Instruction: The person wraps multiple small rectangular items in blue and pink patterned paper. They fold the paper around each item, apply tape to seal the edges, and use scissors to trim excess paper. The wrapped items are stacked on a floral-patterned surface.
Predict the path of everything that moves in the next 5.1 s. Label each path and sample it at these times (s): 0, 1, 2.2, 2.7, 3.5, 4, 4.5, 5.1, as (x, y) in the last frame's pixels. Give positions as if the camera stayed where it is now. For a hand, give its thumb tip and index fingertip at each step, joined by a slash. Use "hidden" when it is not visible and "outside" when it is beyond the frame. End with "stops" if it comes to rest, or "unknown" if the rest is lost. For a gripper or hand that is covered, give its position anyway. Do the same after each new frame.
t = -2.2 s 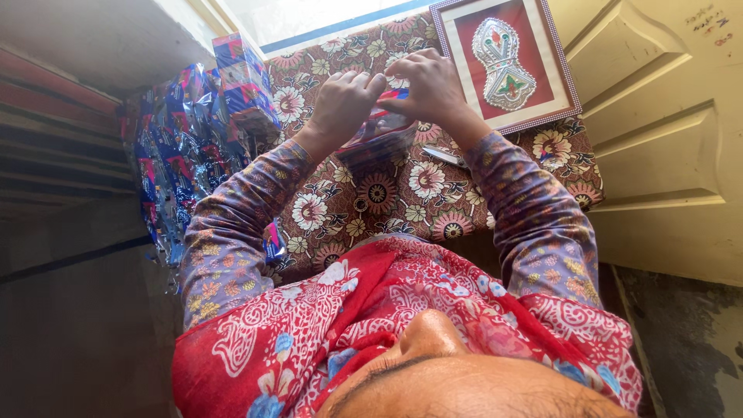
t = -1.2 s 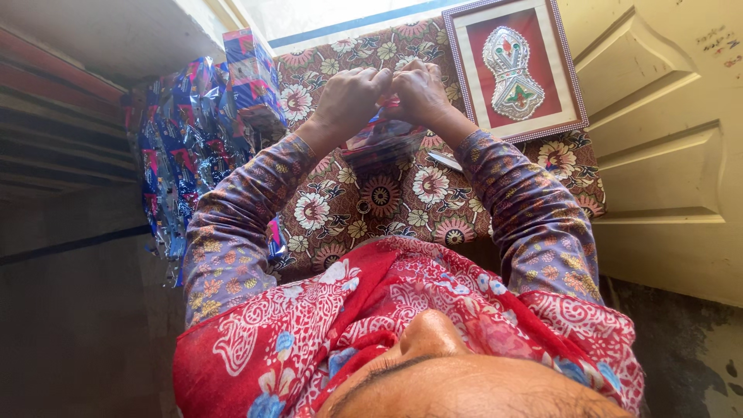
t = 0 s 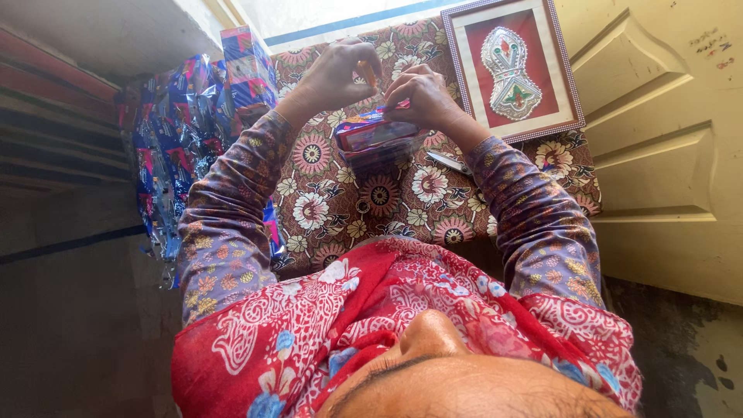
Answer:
black-handled scissors: (459, 167) (459, 167) (459, 167) (466, 172) (519, 134) (428, 87) (403, 76) (427, 73)
small roll of clear tape: (367, 73) (353, 62) (358, 57) (359, 57) (361, 58) (362, 58) (363, 61) (313, 53)
left hand: (373, 87)/(373, 74) (364, 71)/(368, 64) (361, 61)/(367, 54) (359, 62)/(365, 56) (363, 59)/(368, 58) (362, 57)/(367, 57) (359, 60)/(366, 60) (306, 55)/(309, 51)
right hand: (384, 120)/(389, 112) (386, 124)/(390, 114) (485, 201)/(488, 191) (484, 191)/(489, 177) (528, 161)/(546, 148) (457, 117)/(485, 89) (438, 107)/(463, 77) (451, 110)/(472, 81)

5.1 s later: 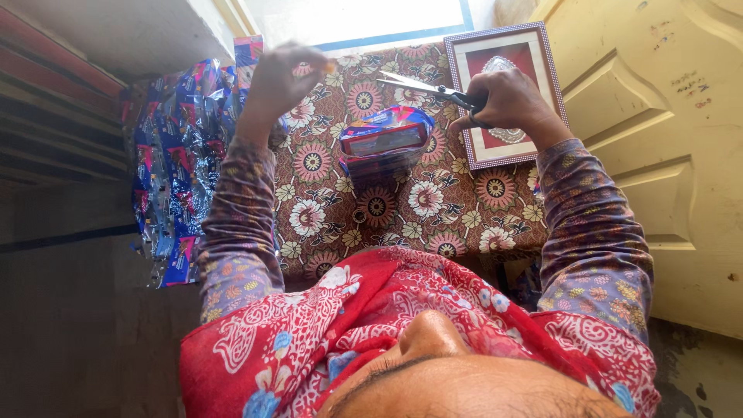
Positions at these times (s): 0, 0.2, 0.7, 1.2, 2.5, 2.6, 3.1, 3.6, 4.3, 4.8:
black-handled scissors: (442, 92) (438, 93) (461, 89) (456, 198) stops
small roll of clear tape: (329, 67) (325, 121) (334, 177) stops
left hand: (323, 69)/(326, 65) (322, 123)/(326, 121) (329, 176)/(332, 166) (353, 131)/(351, 99) (389, 120)/(386, 119) (387, 119)/(386, 118) (389, 120)/(384, 120) (390, 122)/(387, 119) (392, 126)/(384, 108) (385, 122)/(384, 109)
right hand: (454, 130)/(475, 106) (449, 131)/(469, 102) (459, 129)/(484, 106) (453, 222)/(469, 216) (463, 126)/(467, 125) (439, 120)/(444, 119) (385, 117)/(392, 107) (389, 100)/(390, 96) stops

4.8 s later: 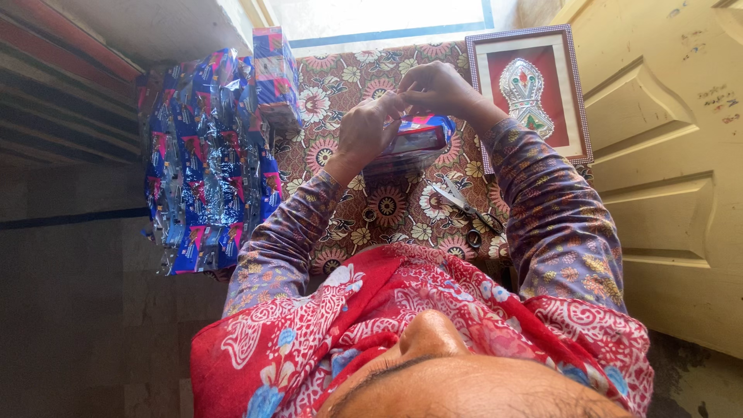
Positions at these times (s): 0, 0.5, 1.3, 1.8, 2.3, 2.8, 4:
left hand: (399, 119)/(399, 105) (401, 116)/(400, 108) (401, 119)/(401, 119) (402, 124)/(403, 124) (397, 105)/(401, 105) (410, 121)/(406, 114) (391, 121)/(389, 119)
right hand: (403, 96)/(402, 94) (400, 97)/(400, 97) (402, 116)/(407, 117) (409, 127)/(416, 124) (421, 100)/(424, 97) (449, 89)/(450, 91) (403, 115)/(407, 109)

